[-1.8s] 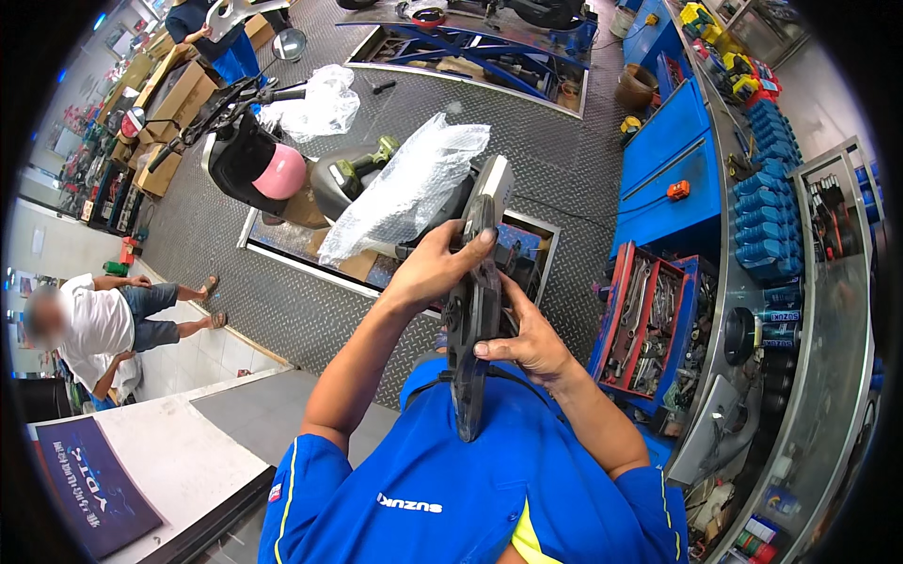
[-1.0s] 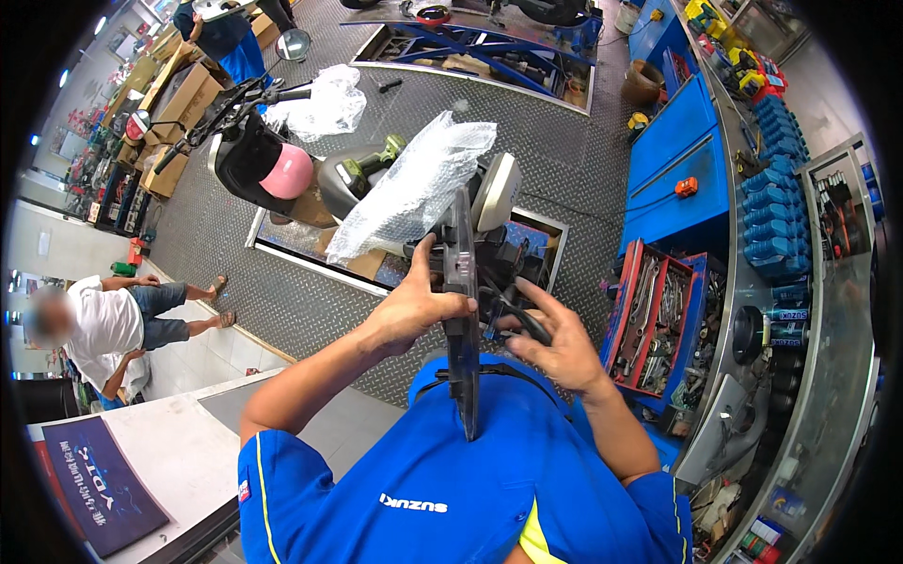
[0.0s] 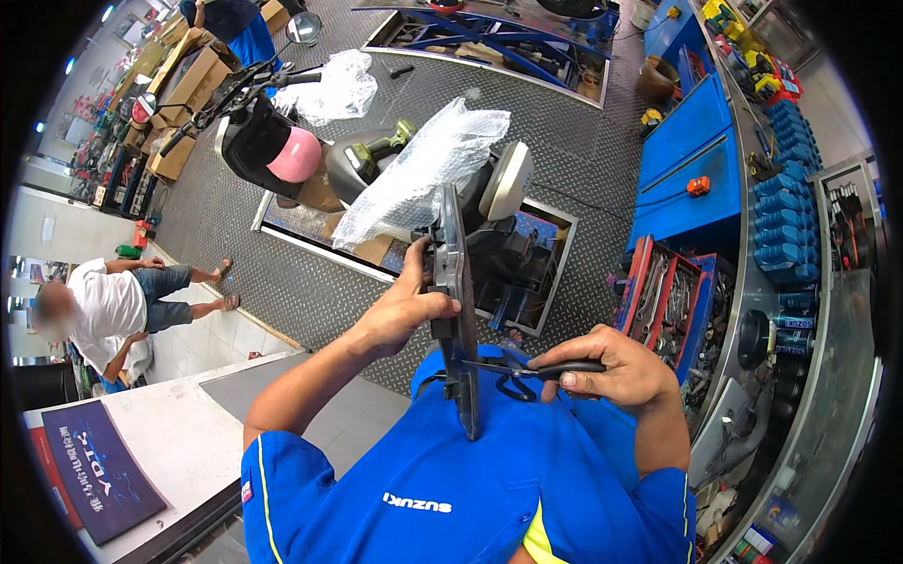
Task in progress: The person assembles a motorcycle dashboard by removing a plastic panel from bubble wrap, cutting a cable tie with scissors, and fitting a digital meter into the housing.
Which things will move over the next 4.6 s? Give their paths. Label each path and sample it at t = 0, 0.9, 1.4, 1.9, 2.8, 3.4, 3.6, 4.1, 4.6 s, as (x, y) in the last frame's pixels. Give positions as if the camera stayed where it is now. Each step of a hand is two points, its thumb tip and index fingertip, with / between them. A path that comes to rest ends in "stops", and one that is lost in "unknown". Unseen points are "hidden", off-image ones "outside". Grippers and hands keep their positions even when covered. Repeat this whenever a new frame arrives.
black digital dashboard meter: (446, 299) (431, 306) (420, 309) (417, 313) (401, 331) (395, 334) (398, 333) (405, 327) (406, 331)
scuffed cloudy dashboard cover: (463, 302) (451, 307) (447, 310) (450, 312) (417, 331) (408, 333) (411, 332) (418, 326) (419, 330)
black-handled scissors: (522, 372) (505, 366) (509, 365) (499, 376) (479, 408) (480, 409) (485, 407) (479, 376) (467, 384)
left hand: (453, 305)/(430, 245) (433, 313)/(419, 254) (431, 323)/(408, 249) (430, 333)/(413, 261) (417, 340)/(375, 289) (415, 341)/(367, 294) (417, 341)/(368, 290) (428, 339)/(379, 280) (428, 340)/(376, 287)
right hand: (561, 387)/(533, 367) (542, 361)/(516, 355) (538, 373)/(514, 361) (517, 385)/(504, 379) (481, 426)/(486, 406) (474, 433)/(476, 388) (486, 435)/(473, 381) (498, 389)/(500, 394) (472, 404)/(493, 411)

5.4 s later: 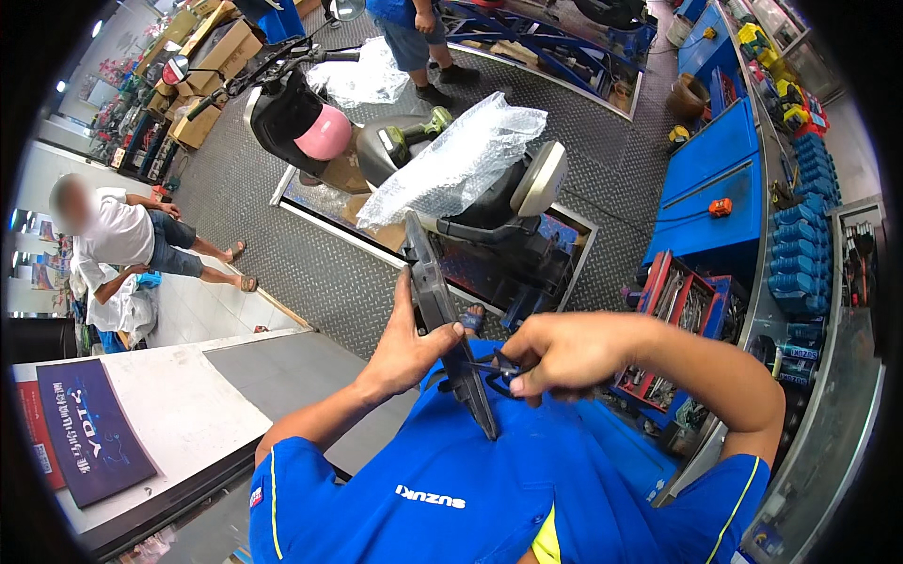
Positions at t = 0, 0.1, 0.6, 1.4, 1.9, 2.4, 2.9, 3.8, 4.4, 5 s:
black digital dashboard meter: (432, 314) (431, 314) (431, 314) (459, 306) (470, 305) (473, 306) (472, 309) (480, 305) (487, 305) (491, 301)
scuffed cloudy dashboard cover: (446, 314) (446, 314) (445, 313) (474, 305) (485, 304) (490, 306) (489, 308) (496, 304) (507, 304) (511, 302)
black-handled scissors: (499, 371) (501, 372) (531, 359) (497, 315) (507, 313) (512, 316) (511, 318) (526, 282) (531, 284) hidden
left hand: (461, 328)/(411, 270) (460, 327)/(411, 270) (462, 326)/(410, 268) (479, 326)/(439, 250) (491, 329)/(454, 246) (495, 331)/(461, 248) (490, 334)/(460, 249) (494, 355)/(461, 241) (496, 358)/(474, 242) (497, 358)/(482, 238)
right hand: (510, 391)/(523, 395) (510, 386)/(521, 391) (521, 382)/(512, 355) (470, 349)/(479, 272) (484, 351)/(484, 266) (488, 355)/(490, 267) (484, 357)/(487, 271) (516, 318)/(512, 253) (499, 316)/(492, 248) (508, 251)/(506, 228)

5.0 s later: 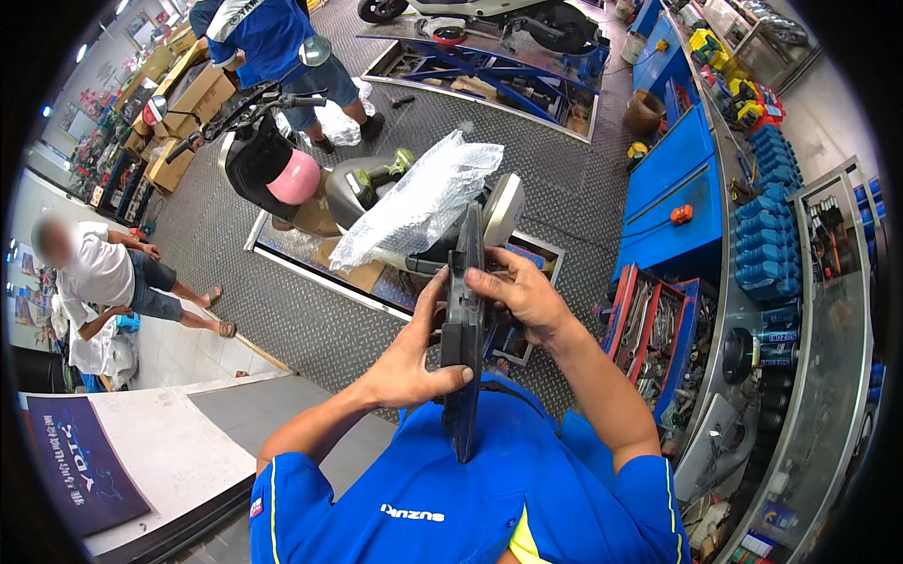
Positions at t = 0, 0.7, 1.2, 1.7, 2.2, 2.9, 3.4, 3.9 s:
black digital dashboard meter: (457, 326) (468, 325) (462, 325) (423, 325) (440, 368) (477, 400) (467, 389) (507, 404)
scuffed cloudy dashboard cover: (476, 324) (487, 323) (501, 313) (559, 311) (539, 332) (520, 299) (484, 284) (526, 306)
black-handled scissors: hidden hidden hidden hidden hidden (606, 307) (634, 364) hidden
left hand: (467, 376)/(444, 269) (477, 373)/(458, 265) (450, 356)/(448, 267) (367, 303)/(442, 288) (368, 325)/(455, 333) (415, 374)/(469, 371) (451, 365)/(455, 358) (471, 396)/(497, 379)
right hand: (468, 278)/(467, 258) (474, 261)/(471, 239) (493, 244)/(491, 220) (594, 242)/(567, 223) (579, 260)/(545, 243) (605, 322)/(613, 283) (633, 366)/(633, 366) (601, 307)/(547, 292)

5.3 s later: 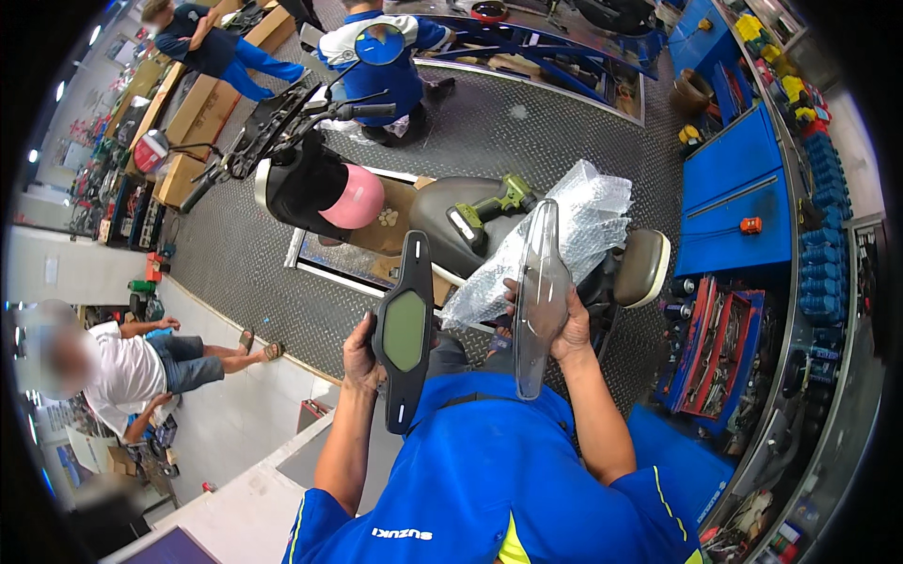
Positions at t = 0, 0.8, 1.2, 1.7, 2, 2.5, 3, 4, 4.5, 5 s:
black digital dashboard meter: (405, 331) (372, 237) (373, 249) (382, 242) (389, 239) (406, 236) (397, 242) (395, 245) (436, 222) (452, 216)
scuffed cloudy dashboard cover: (542, 296) (516, 216) (508, 213) (505, 216) (505, 216) (505, 216) (505, 216) hidden hidden hidden
bubble wrap sheet: (567, 233) (567, 233) (567, 233) (556, 257) (568, 254) (592, 249) (574, 223) (543, 240) (559, 204) (574, 206)
left hand: (366, 312)/(411, 302) (349, 214)/(378, 218) (345, 228)/(373, 228) (345, 221)/(376, 221) (355, 213)/(385, 214) (376, 205)/(414, 211) (366, 213)/(396, 216) (356, 213)/(396, 216) (401, 181)/(458, 198) (422, 176)/(478, 191)
right hand: (577, 286)/(526, 271) (489, 201)/(546, 214) (482, 220)/(539, 220) (545, 279)/(573, 297) (559, 279)/(575, 275) (601, 269)/(615, 268) (525, 248)/(546, 233) (569, 264)/(579, 262) (583, 248)/(595, 259) (577, 246)/(590, 251)

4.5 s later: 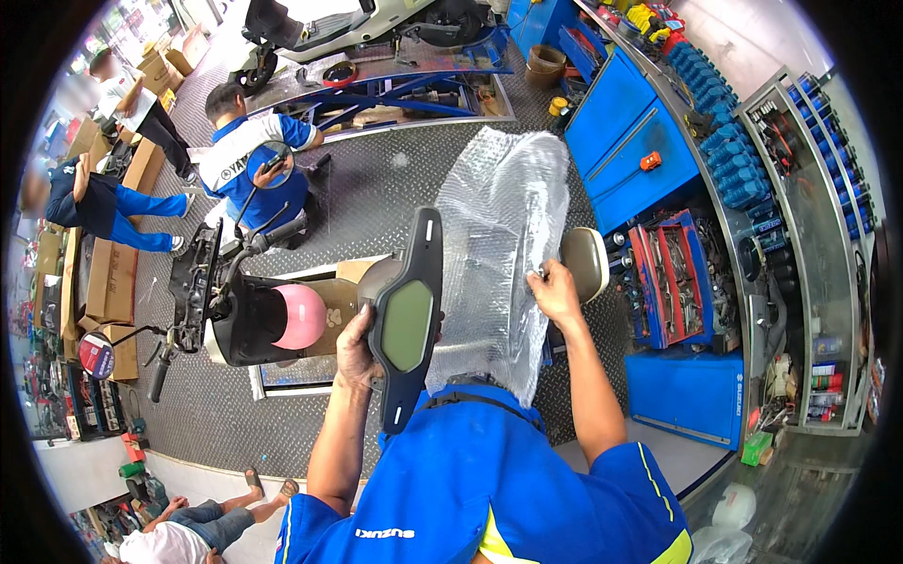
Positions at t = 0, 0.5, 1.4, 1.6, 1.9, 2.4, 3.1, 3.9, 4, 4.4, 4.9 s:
black digital dashboard meter: (408, 323) (420, 312) (367, 347) (361, 359) (358, 357) (361, 368) (362, 376) (361, 381) (348, 373) (335, 329) (370, 327)
bubble wrap sheet: (499, 254) (515, 252) (525, 241) stops
glossy tinted dashboard cover: (533, 233) (523, 245) (441, 316) (438, 325) (441, 328) (448, 334) (439, 348) (444, 342) (452, 325) stops
thin clear plastic bag: hidden hidden (440, 314) (439, 319) (443, 322) (451, 326) (447, 334) (468, 321) (474, 323) (474, 365) (480, 365)
left hand: (362, 302)/(414, 291) (379, 291)/(428, 277) (310, 318)/(389, 314) (307, 326)/(389, 327) (308, 328)/(394, 327) (310, 334)/(399, 335) (307, 345)/(389, 347) (301, 353)/(389, 341) (289, 347)/(379, 329) (259, 308)/(381, 271) (288, 316)/(381, 289)
right hand: (529, 274)/(543, 278) (524, 276)/(536, 274) (470, 338)/(454, 314) (476, 324)/(456, 315) (483, 272)/(450, 281) (481, 259)/(456, 259) (481, 313)/(453, 298) (469, 312)/(457, 293) (471, 307)/(461, 292) (453, 359)/(438, 324) (456, 354)/(450, 333)

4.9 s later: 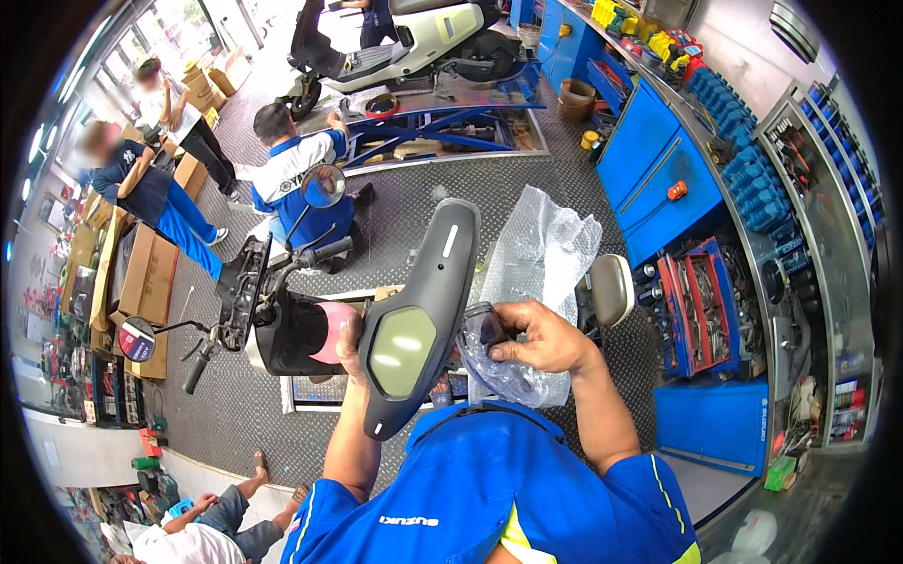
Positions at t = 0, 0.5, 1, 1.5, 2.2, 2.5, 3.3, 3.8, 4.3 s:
black digital dashboard meter: (413, 331) (378, 362) (324, 369) (296, 349) (392, 357) (427, 346) (436, 346) (437, 357) (390, 340)
glossy tinted dashboard cover: (484, 336) (511, 318) (537, 288) (544, 285) (564, 263) (542, 265) (521, 283) (510, 296) (500, 293)
thin clear plastic bag: (511, 369) (482, 367) (455, 355) (450, 351) (447, 269) (391, 232) (377, 263) (374, 278) (322, 271)
left hand: (340, 316)/(425, 299) (309, 344)/(385, 319) (274, 361)/(346, 333) (261, 351)/(325, 338) (327, 348)/(390, 326) (367, 336)/(428, 311) (387, 332)/(435, 320) (394, 352)/(431, 324) (318, 323)/(404, 311)
right hand: (490, 359)/(485, 340) (530, 312)/(532, 303) (596, 237)/(588, 247) (597, 238)/(586, 239) (609, 249)/(610, 242) (601, 258)/(601, 252) (522, 294)/(516, 288) (520, 288)/(515, 291) (524, 277)/(510, 290)

